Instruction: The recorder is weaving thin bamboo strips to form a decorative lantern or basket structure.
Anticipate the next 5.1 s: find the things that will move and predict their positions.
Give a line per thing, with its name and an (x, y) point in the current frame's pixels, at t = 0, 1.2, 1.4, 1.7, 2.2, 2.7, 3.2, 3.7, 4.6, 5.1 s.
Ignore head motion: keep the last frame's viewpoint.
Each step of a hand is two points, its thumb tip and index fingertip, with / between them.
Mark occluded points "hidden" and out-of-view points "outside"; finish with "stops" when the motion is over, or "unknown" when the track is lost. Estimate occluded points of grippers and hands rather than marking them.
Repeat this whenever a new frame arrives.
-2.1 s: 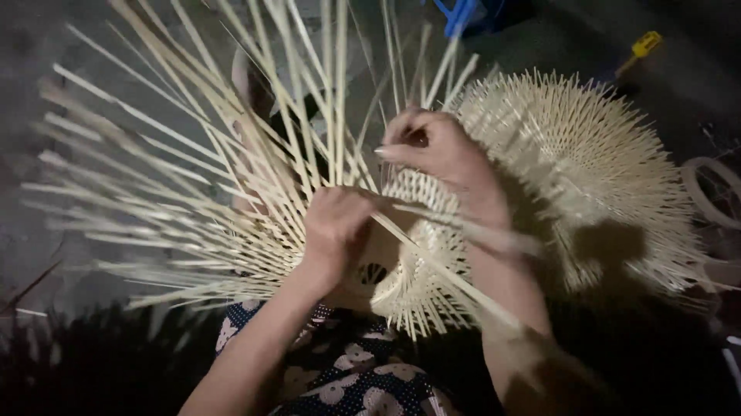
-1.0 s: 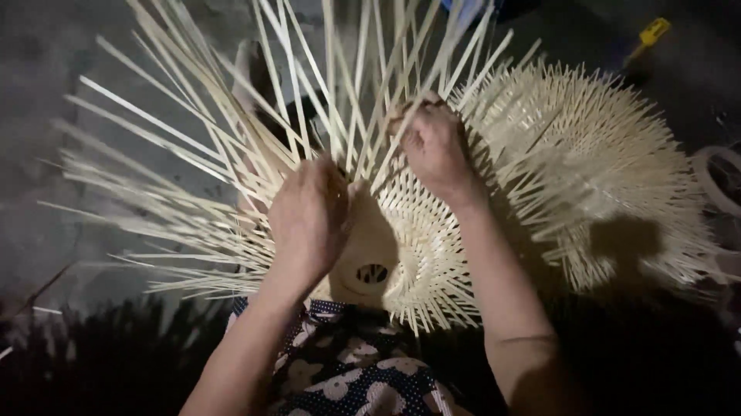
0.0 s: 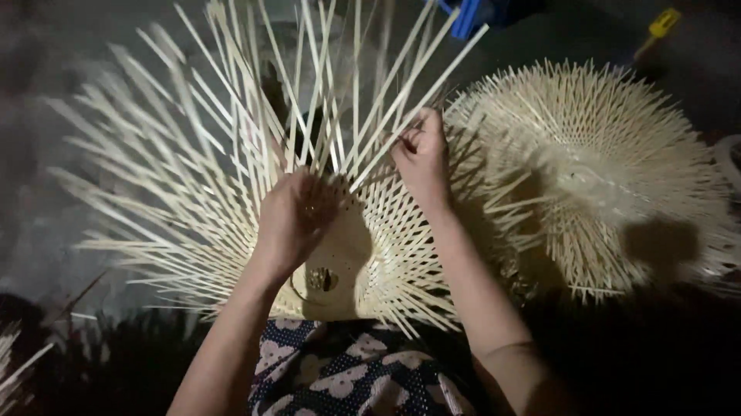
unfinished woven bamboo lantern with long loose strips: (333, 231) (329, 238) (328, 238) (323, 243) (311, 240) (310, 246) (319, 260) (314, 254) stops
left hand: (338, 198)/(323, 203) (358, 204)/(358, 200) (358, 207)/(359, 204) (347, 204)/(349, 202) (322, 186)/(311, 188) (324, 203)/(307, 212) (331, 212)/(319, 223) (319, 210)/(309, 206) (325, 217)/(312, 222) (326, 214)/(315, 222)
right hand: (393, 138)/(401, 118) (352, 152)/(357, 132) (351, 153)/(364, 137) (361, 164)/(364, 158) (383, 143)/(373, 133) (377, 128)/(378, 114) (393, 111)/(392, 109) (391, 125)/(396, 127) (379, 147)/(389, 137) (391, 145)/(391, 142)

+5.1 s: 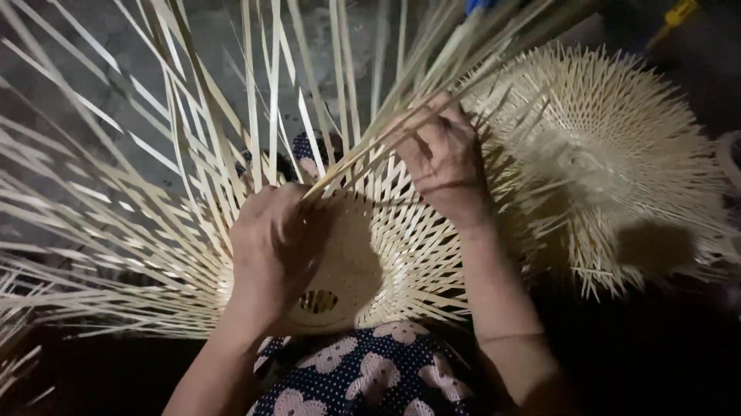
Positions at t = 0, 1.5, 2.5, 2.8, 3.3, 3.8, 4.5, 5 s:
left hand: (325, 204)/(314, 212) (325, 201)/(323, 204) (348, 201)/(345, 201) (339, 201)/(330, 197) (344, 201)/(342, 200) (369, 211)/(363, 209) (333, 189)/(330, 196) (334, 184)/(278, 133)
right hand: (393, 132)/(394, 130) (409, 100)/(424, 106) (396, 155)/(406, 155) (392, 146)/(382, 116) (379, 125)/(387, 122) (346, 158)/(356, 149) (416, 156)/(385, 144) (400, 125)/(391, 95)

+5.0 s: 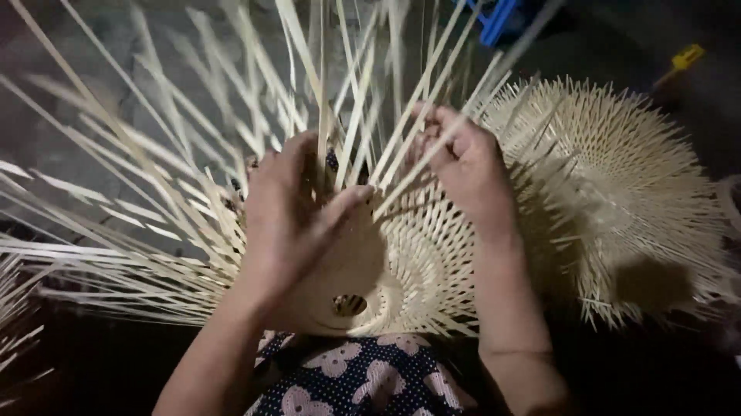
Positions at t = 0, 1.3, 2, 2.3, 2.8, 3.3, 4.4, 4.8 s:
left hand: (356, 191)/(307, 137) (377, 206)/(379, 208) (376, 206)/(378, 210) (385, 208)/(377, 210) (388, 217)/(382, 217) (356, 205)/(352, 205) (363, 206)/(362, 204) (369, 214)/(350, 198)
right hand: (423, 139)/(417, 110) (389, 155)/(390, 156) (400, 136)/(405, 132) (380, 166)/(382, 155) (364, 172)/(368, 163) (426, 168)/(408, 160) (405, 178)/(405, 166) (415, 147)/(405, 144)

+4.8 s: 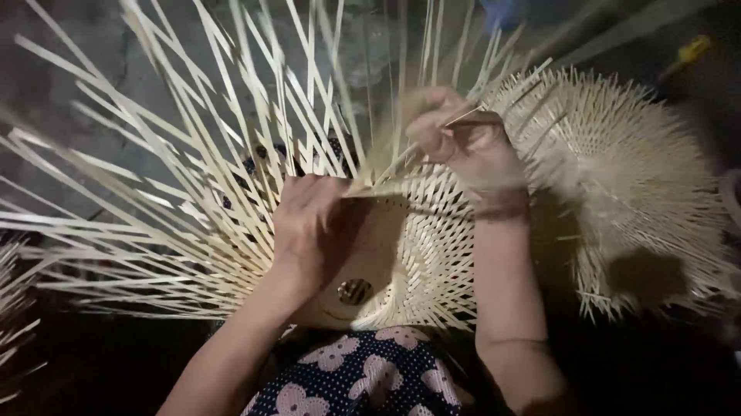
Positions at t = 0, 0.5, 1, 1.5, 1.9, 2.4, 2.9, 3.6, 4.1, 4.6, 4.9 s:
left hand: (377, 210)/(359, 193) (399, 220)/(395, 210) (369, 204)/(363, 201) (382, 189)/(357, 180) (374, 198)/(351, 194) (367, 204)/(355, 197) (373, 204)/(361, 200) (372, 203)/(357, 197) (369, 204)/(363, 195) (364, 205)/(356, 199) (372, 221)/(368, 204)
right hand: (428, 143)/(417, 140) (384, 178)/(387, 166) (409, 142)/(409, 116) (403, 131)/(418, 85) (433, 116)/(439, 106) (436, 140)/(441, 121) (413, 156)/(425, 154) (421, 140)/(425, 123) (428, 113)/(429, 108) (431, 118)/(437, 61) (445, 96)/(469, 62)

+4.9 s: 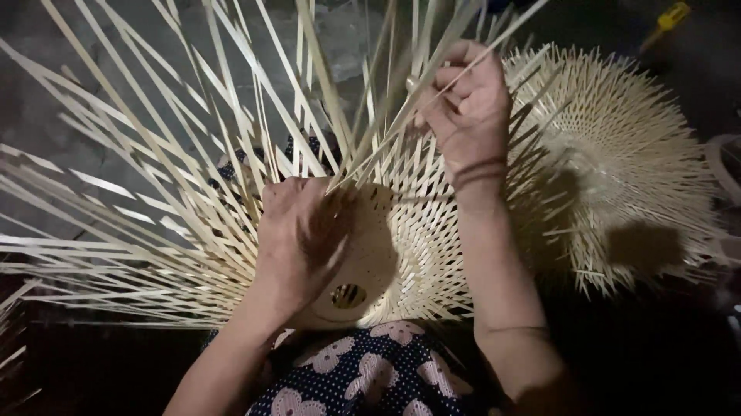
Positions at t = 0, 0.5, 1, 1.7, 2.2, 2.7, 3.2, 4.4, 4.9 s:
left hand: (351, 218)/(344, 200) (353, 213)/(350, 189) (362, 212)/(361, 202) (384, 212)/(384, 204) (373, 204)/(374, 201) (352, 195)/(346, 192) (354, 198)/(355, 199) (328, 184)/(300, 155) (333, 198)/(319, 196)
right hand: (416, 83)/(438, 47) (409, 93)/(421, 84) (381, 120)/(389, 121) (351, 149)/(369, 131) (357, 151)/(365, 146) (384, 128)/(375, 105) (375, 136)/(379, 130) (371, 118)/(367, 120) (381, 110)/(371, 103)

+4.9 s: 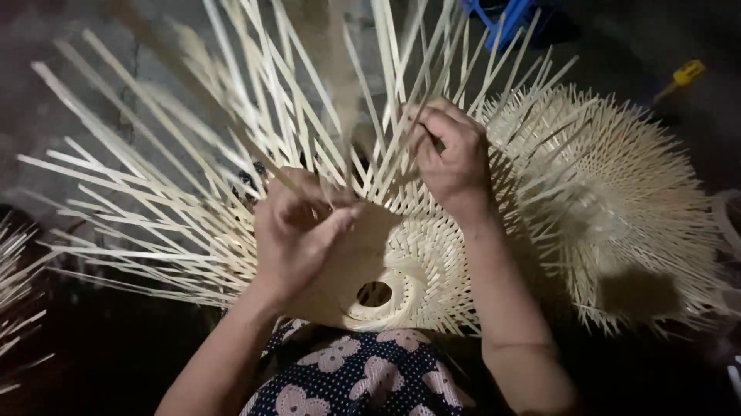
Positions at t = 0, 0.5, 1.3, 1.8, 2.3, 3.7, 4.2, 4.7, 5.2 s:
unfinished woven bamboo lantern with long loose strips: (353, 243) (368, 245) (373, 245) (361, 246) (364, 246) stops
left hand: (359, 203)/(345, 199) (365, 216)/(363, 193) (368, 211)/(374, 206) (379, 210)/(374, 203) (384, 211)/(376, 203) (383, 207)/(374, 203) (400, 219)/(386, 209) (380, 201)/(375, 198) (385, 198)/(364, 163)
right hand: (409, 123)/(400, 115) (396, 127)/(391, 109) (417, 137)/(426, 140) (422, 157)/(421, 152) (415, 130)/(410, 102) (397, 135)/(393, 100) (399, 127)/(405, 118) (410, 165)/(410, 159) (401, 117)/(408, 76)

